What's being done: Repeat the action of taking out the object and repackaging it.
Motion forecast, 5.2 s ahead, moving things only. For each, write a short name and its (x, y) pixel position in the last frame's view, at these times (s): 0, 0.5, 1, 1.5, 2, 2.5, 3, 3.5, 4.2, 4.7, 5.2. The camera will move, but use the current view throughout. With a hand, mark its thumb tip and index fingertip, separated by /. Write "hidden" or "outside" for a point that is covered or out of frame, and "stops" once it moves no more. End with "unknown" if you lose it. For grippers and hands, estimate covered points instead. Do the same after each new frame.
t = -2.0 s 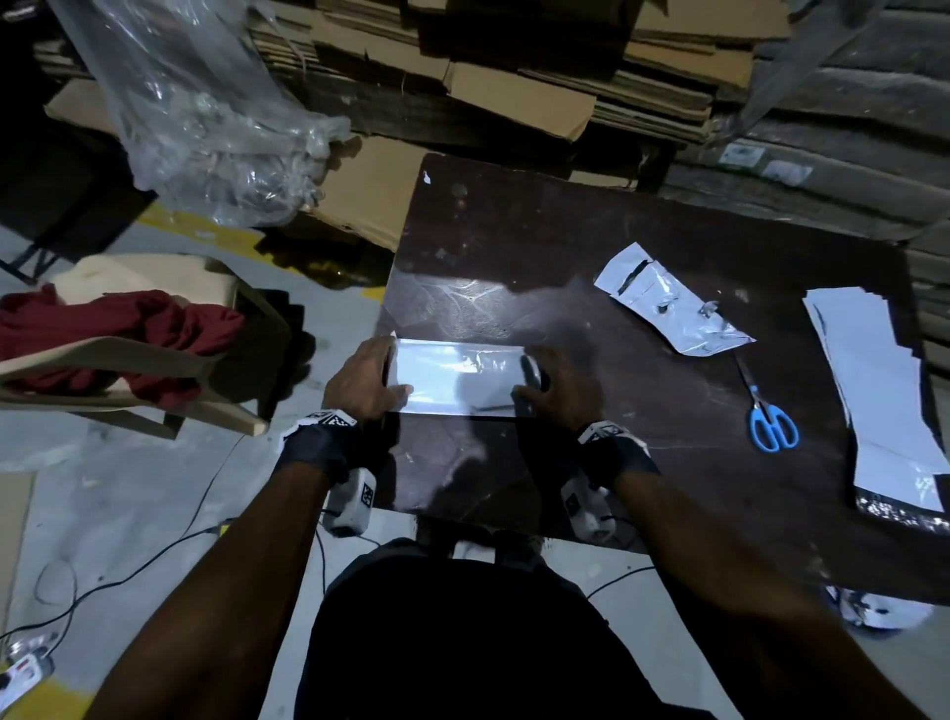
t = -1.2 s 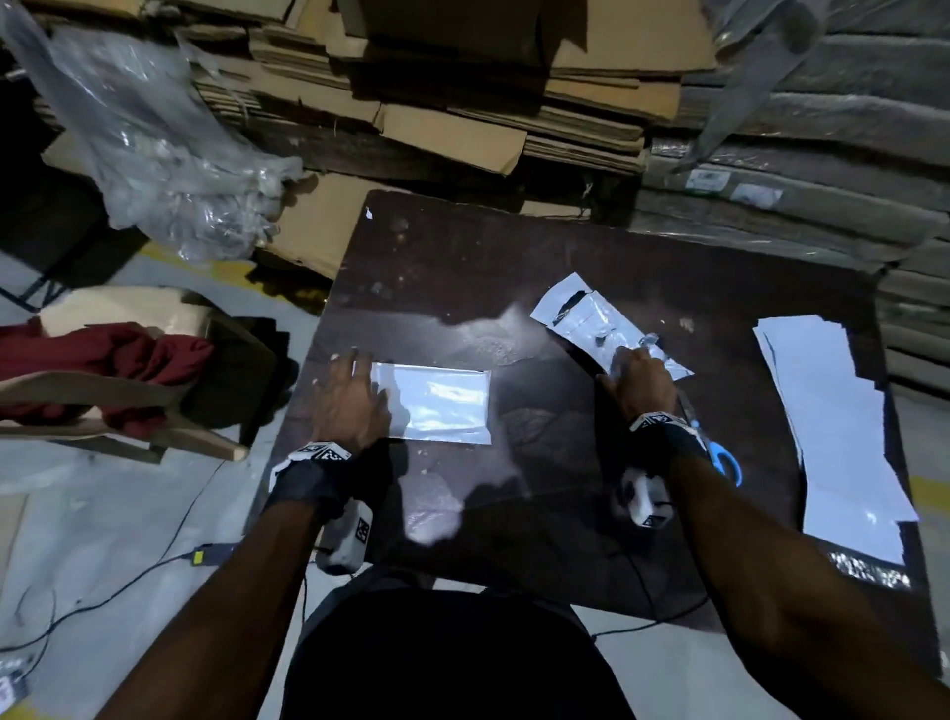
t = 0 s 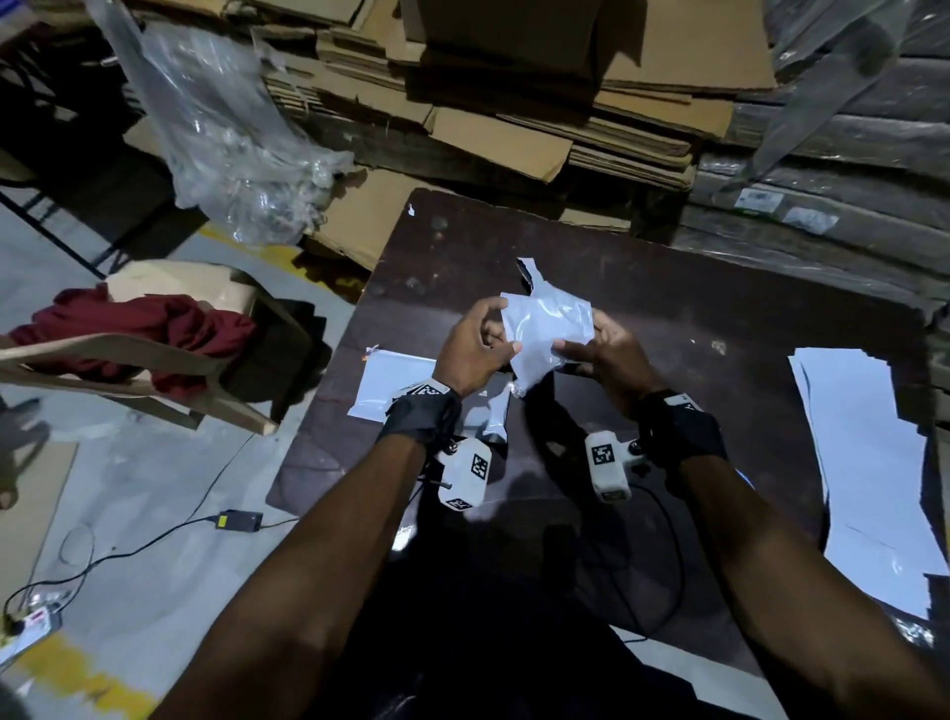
torn empty white mailer: (545, 330) (513, 319) (519, 278) (527, 309) stops
small orange and white sticker: (370, 352) (365, 348) (366, 347) (360, 344) (321, 318) (383, 354) (394, 352) (398, 349) (405, 357) (410, 372) (406, 384)
shiny clear plastic strip: (515, 389) (478, 375) stops
left hand: (514, 349)/(505, 312) (357, 358)/(357, 353) (375, 349)/(370, 349) (367, 340)/(362, 354) (315, 322)/(318, 330) (379, 346)/(377, 357) (384, 345)/(393, 352) (383, 347)/(393, 338) (408, 363)/(392, 331) (387, 371)/(374, 343) (383, 395)/(377, 375)
right hand: (553, 346)/(560, 315) (514, 327)/(532, 306) (516, 311)/(514, 301) (399, 379)/(406, 359) (402, 403)/(405, 371) (385, 350)/(399, 357) (411, 351)/(417, 342) (413, 360)/(408, 360) (412, 344)/(416, 342) (420, 374)/(423, 383) (417, 386)/(414, 394)

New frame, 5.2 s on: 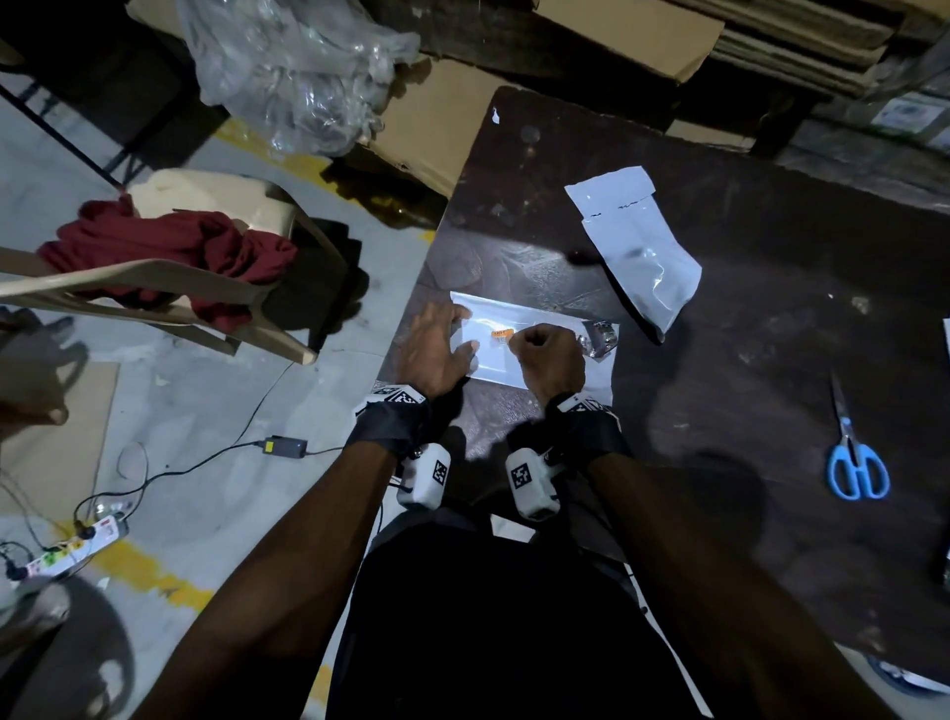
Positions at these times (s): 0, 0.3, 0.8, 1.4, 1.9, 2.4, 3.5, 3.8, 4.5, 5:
sealed white mailer package: (524, 346) (524, 346) (524, 346) (524, 346) (524, 346) (524, 346) (524, 346) (524, 346) (525, 352) (521, 327)
shiny clear plastic strip: (600, 337) (600, 337) (600, 337) (600, 337) (600, 337) (600, 337) (600, 337) (600, 337) (600, 337) (513, 246)
left hand: (478, 348)/(466, 323) (503, 331)/(470, 317) (494, 340)/(469, 313) (477, 358)/(465, 315) (477, 352)/(469, 307) (477, 355)/(469, 304) (476, 355)/(469, 304) (476, 354)/(469, 304) (475, 362)/(467, 309) (490, 362)/(480, 350)
right hand: (513, 339)/(509, 346) (513, 333)/(517, 342) (506, 321)/(528, 346) (488, 338)/(523, 342) (506, 334)/(534, 344) (496, 328)/(535, 343) (494, 335)/(532, 328) (504, 330)/(538, 330) (511, 386)/(534, 349) (546, 354)/(553, 354)

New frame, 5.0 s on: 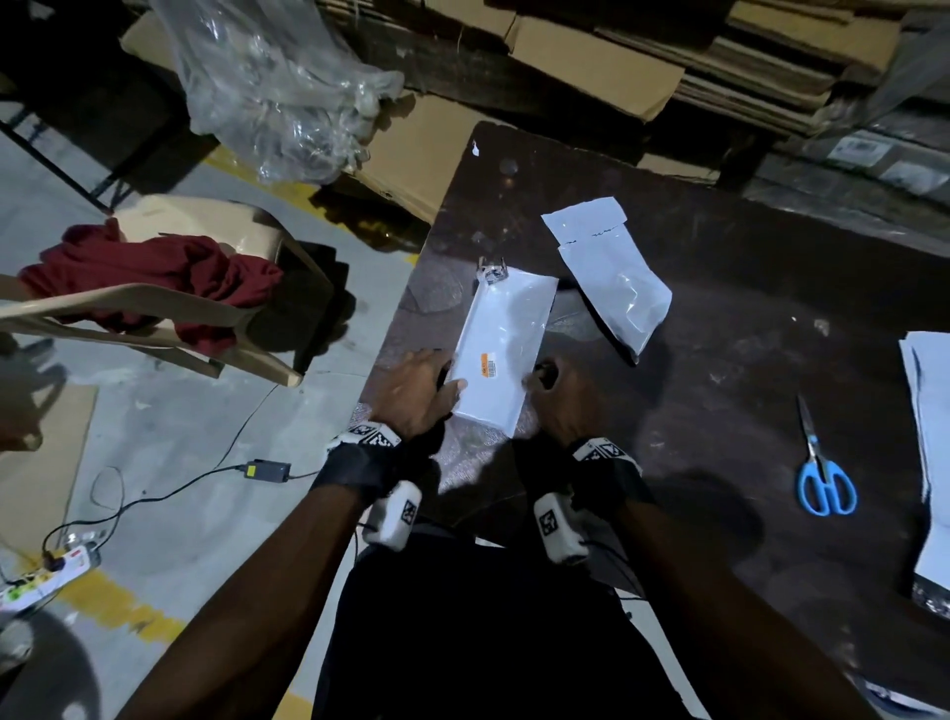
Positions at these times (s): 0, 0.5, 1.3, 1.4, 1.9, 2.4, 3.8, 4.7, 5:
sealed white mailer package: (502, 349) (529, 328) (757, 280) stops
small orange and white sticker: (487, 365) (518, 340) (757, 290) (758, 302) stops
shiny clear plastic strip: (491, 272) (513, 242) (755, 212) (758, 214) (705, 226) (705, 226) hidden (633, 271) (634, 290)
left hand: (470, 384)/(460, 372) (499, 360)/(504, 338) (741, 316)/(768, 290) (752, 328)/(765, 304) (685, 324)/(667, 294) (619, 322)/(603, 311) (596, 247)/(599, 236) (604, 261)/(610, 252) (653, 282)/(638, 271)
right hand: (524, 376)/(532, 375) (542, 349)/(539, 347) (792, 303)/(792, 285) (791, 328)/(784, 294) (764, 319)/(767, 297) (641, 314)/(671, 311) (710, 244)/(711, 234) (645, 264)/(647, 231) (650, 283)/(687, 214)

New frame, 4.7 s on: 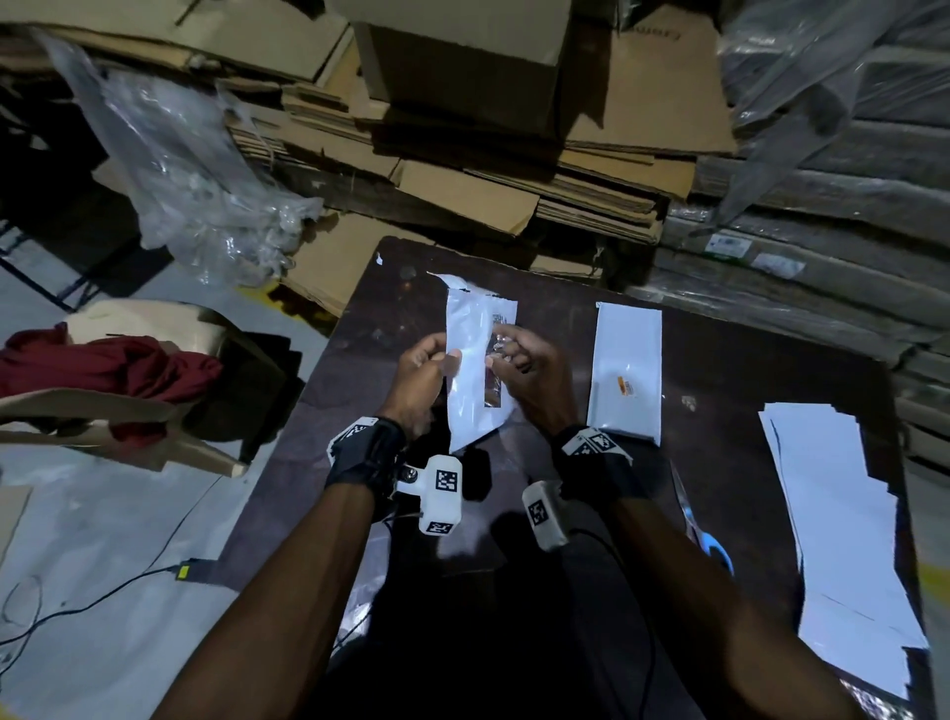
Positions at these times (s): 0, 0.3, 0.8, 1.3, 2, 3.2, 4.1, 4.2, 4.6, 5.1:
torn empty white mailer: (477, 364) (477, 388) (493, 395) (507, 404) (522, 384) (504, 394) outside outside outside outside
shiny clear plastic strip: (496, 364) (491, 382) (491, 393) hidden hidden hidden hidden hidden hidden hidden
left hand: (457, 358)/(465, 350) (484, 378)/(479, 367) (487, 389)/(491, 383) (488, 402)/(494, 381) (491, 391)/(501, 380) (467, 392)/(477, 378) (847, 701)/(854, 671) outside outside outside
right hand: (491, 360)/(491, 332) (487, 378)/(515, 319) (490, 396)/(566, 326) (512, 407)/(517, 381) (580, 380)/(561, 381) (522, 400)/(533, 367) outside outside outside outside

